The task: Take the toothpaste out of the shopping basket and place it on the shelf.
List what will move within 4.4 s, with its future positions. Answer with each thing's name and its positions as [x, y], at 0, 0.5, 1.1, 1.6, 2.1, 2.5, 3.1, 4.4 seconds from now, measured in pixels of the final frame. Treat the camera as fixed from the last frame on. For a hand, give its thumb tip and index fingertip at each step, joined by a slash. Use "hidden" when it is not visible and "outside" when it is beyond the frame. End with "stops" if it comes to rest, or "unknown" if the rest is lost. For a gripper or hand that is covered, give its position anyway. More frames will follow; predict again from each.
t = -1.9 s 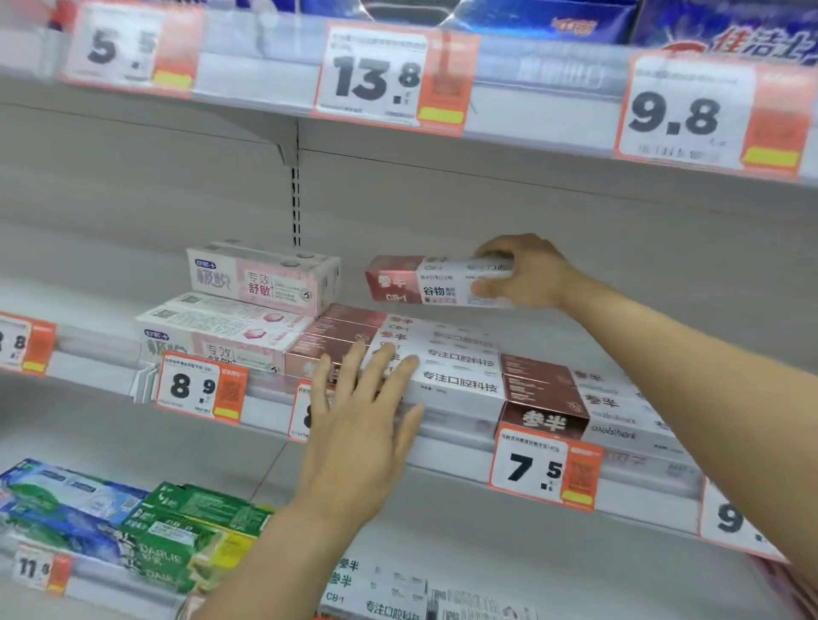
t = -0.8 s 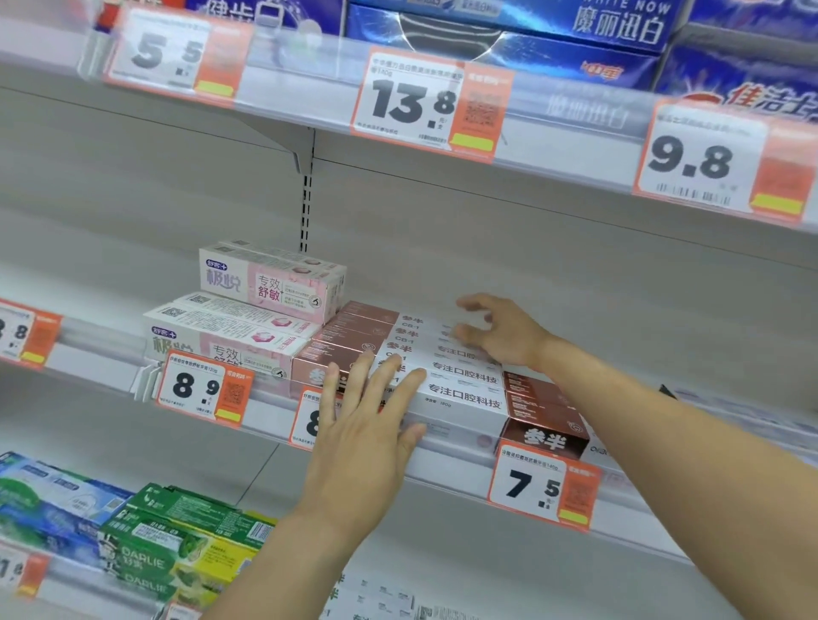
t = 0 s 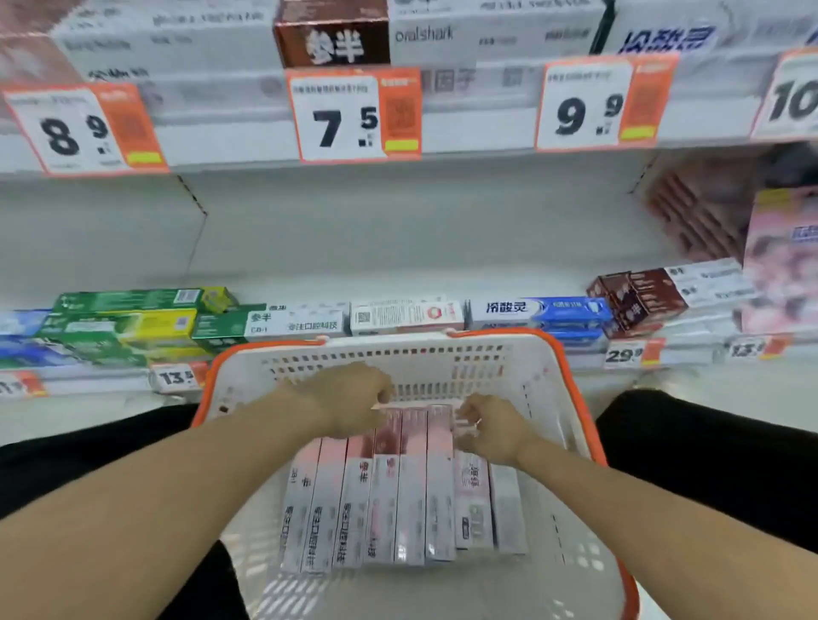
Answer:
rose-gold and white CB-1 toothpaste box: [440, 483] [440, 483] [439, 500] [447, 494] [400, 396] [326, 376] [289, 280] outside
rose-gold and white CB-1 toothpaste box: [412, 486] [412, 486] [409, 502] [413, 500] [348, 419] [253, 409] [146, 386] outside
left hand: [384, 411]/[384, 399] [412, 456]/[408, 399] [428, 449]/[404, 418] [421, 469]/[414, 429] [361, 316]/[366, 309] [247, 281]/[256, 287] [104, 192]/[178, 194] outside
right hand: [455, 445]/[460, 419] [448, 450]/[451, 391] [425, 434]/[441, 411] [444, 478]/[429, 434] [352, 322]/[353, 314] [265, 385]/[262, 305] [209, 231]/[228, 181] outside

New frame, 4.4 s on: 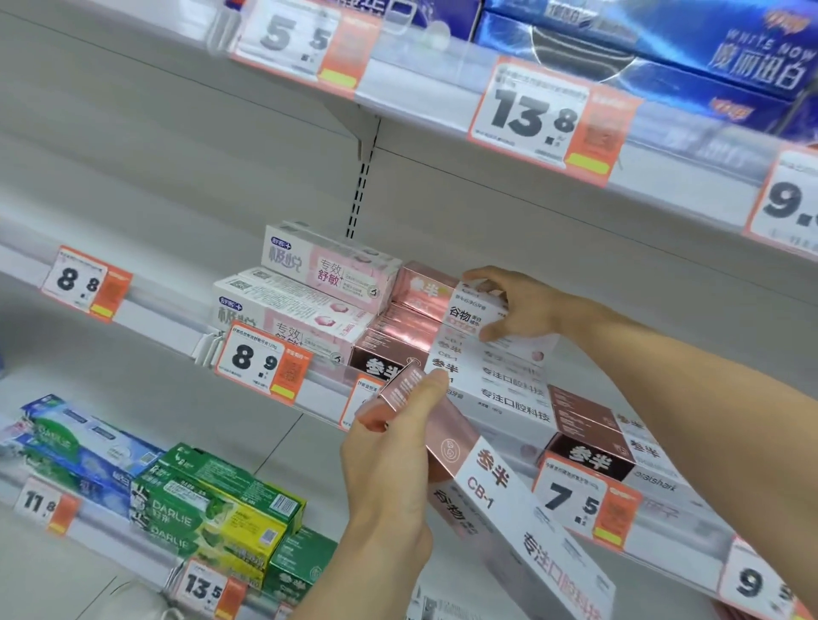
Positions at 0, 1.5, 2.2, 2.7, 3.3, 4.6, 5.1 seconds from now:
rose-gold and white CB-1 toothpaste box: [470, 313] [470, 290] stops
rose-gold and white CB-1 toothpaste box: [498, 499] [476, 293] [473, 321] [461, 317] [471, 323] stops
left hand: [446, 372]/[427, 386] [453, 405]/[427, 355] [450, 404]/[425, 359] [450, 404]/[425, 358] [458, 415]/[441, 377] outside outside
right hand: [483, 341]/[462, 281] [499, 313]/[501, 279] [504, 349]/[499, 304] [500, 354]/[492, 295] [529, 469]/[534, 475] outside outside

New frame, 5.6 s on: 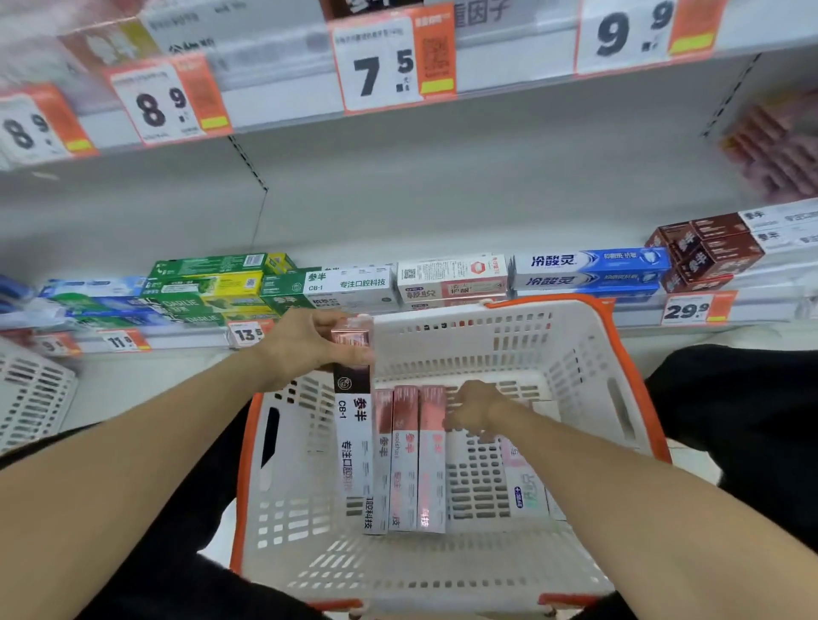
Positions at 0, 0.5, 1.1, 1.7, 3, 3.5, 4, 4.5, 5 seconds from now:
rose-gold and white CB-1 toothpaste box: [354, 415] [351, 466] [380, 416] [293, 284] [339, 92] [331, 90] [354, 106] [313, 1] outside
dark red and white SP-1 toothpaste box: [432, 458] [433, 456] [452, 394] [446, 163] outside outside stops
left hand: [371, 365]/[367, 332] [362, 409]/[351, 394] [369, 308]/[374, 325] [204, 82]/[263, 137] outside/[248, 29] outside/[245, 32] outside/[260, 37] outside outside
right hand: [443, 426]/[461, 408] [413, 450]/[436, 426] [424, 365]/[419, 372] [393, 133]/[359, 73] outside outside outside [331, 29]/outside outside

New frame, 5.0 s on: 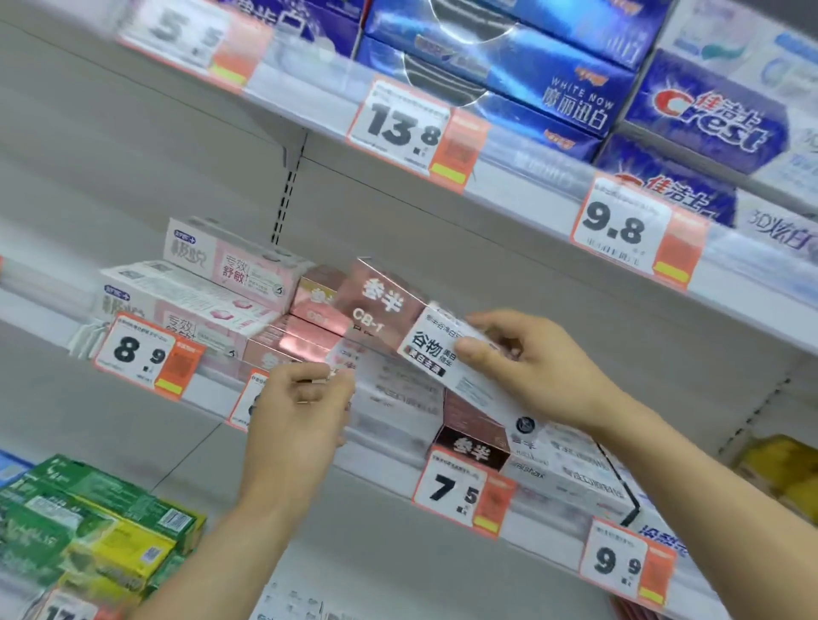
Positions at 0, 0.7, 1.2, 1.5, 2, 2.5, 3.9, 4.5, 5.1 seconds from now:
rose-gold and white CB-1 toothpaste box: [441, 348] [358, 334] [366, 330] stops
rose-gold and white CB-1 toothpaste box: outside outside outside outside outside outside outside [448, 575] [430, 516]
dark red and white SP-1 toothpaste box: outside outside outside outside outside outside outside [611, 401] [518, 381]
left hand: [350, 367]/[334, 368] [389, 427]/[374, 388] [412, 498]/[416, 484] outside outside outside outside/[417, 563] [451, 448]/[417, 420] [431, 420]/[422, 394]
right hand: [462, 341]/[455, 333] [386, 361]/[391, 308] [470, 472]/[464, 476] outside outside outside outside [639, 448]/[619, 372] [526, 404]/[514, 360]

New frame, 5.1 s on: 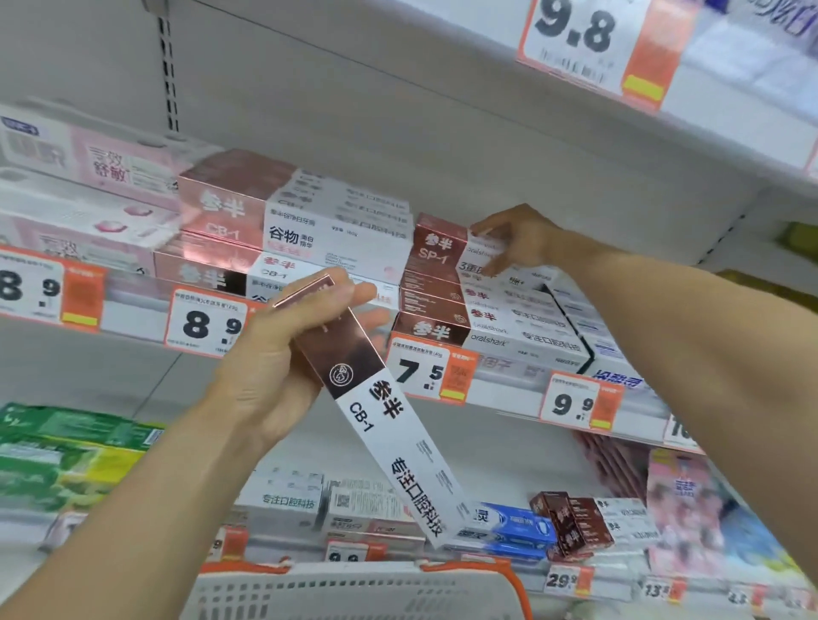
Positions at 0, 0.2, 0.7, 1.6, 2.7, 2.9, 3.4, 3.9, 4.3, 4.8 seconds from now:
rose-gold and white CB-1 toothpaste box: [377, 409] [384, 401] [387, 402] [301, 224] [291, 254] [290, 252] [296, 256] stops
dark red and white SP-1 toothpaste box: [479, 256] [470, 260] [473, 264] hidden hidden hidden hidden [491, 284] stops
left hand: [373, 311]/[361, 285] [375, 304]/[365, 285] [365, 295]/[353, 279] [257, 221]/[163, 179] [225, 257]/[180, 207] [225, 256]/[177, 208] [234, 272]/[182, 231] outside outside outside
right hand: [488, 279]/[475, 234] [476, 280]/[466, 253] [470, 266]/[462, 260] [360, 269]/[340, 204] [339, 289]/[345, 215] [337, 290]/[343, 215] [380, 299]/[393, 278] outside outside outside

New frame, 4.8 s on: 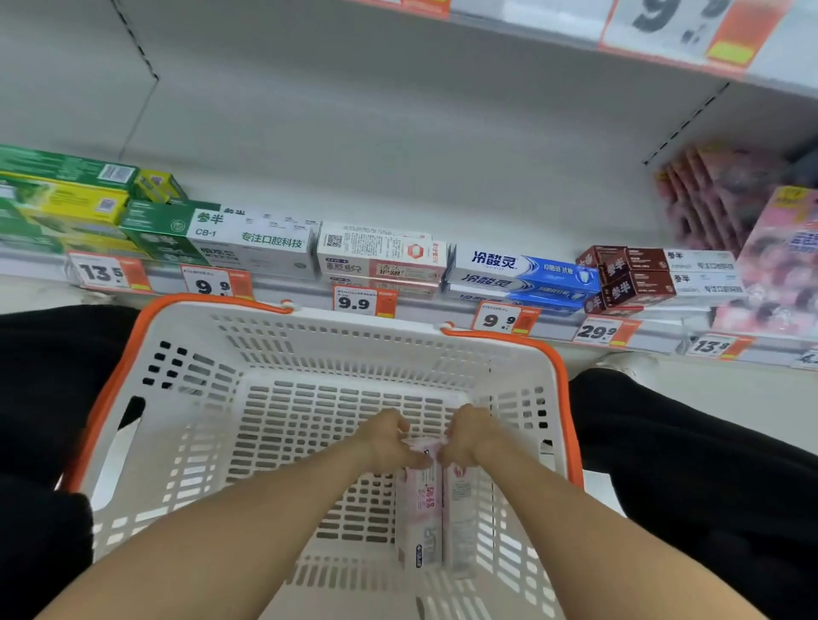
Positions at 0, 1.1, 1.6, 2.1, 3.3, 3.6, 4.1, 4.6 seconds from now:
pink and white toothpaste box: [419, 505] [25, 207] hidden hidden hidden hidden hidden hidden
pink and white toothpaste box: [460, 509] [216, 276] hidden hidden hidden hidden hidden hidden
left hand: [432, 463]/[414, 434] [251, 180]/[301, 134] outside unknown
right hand: [439, 462]/[448, 442] [289, 155]/[282, 87] unknown

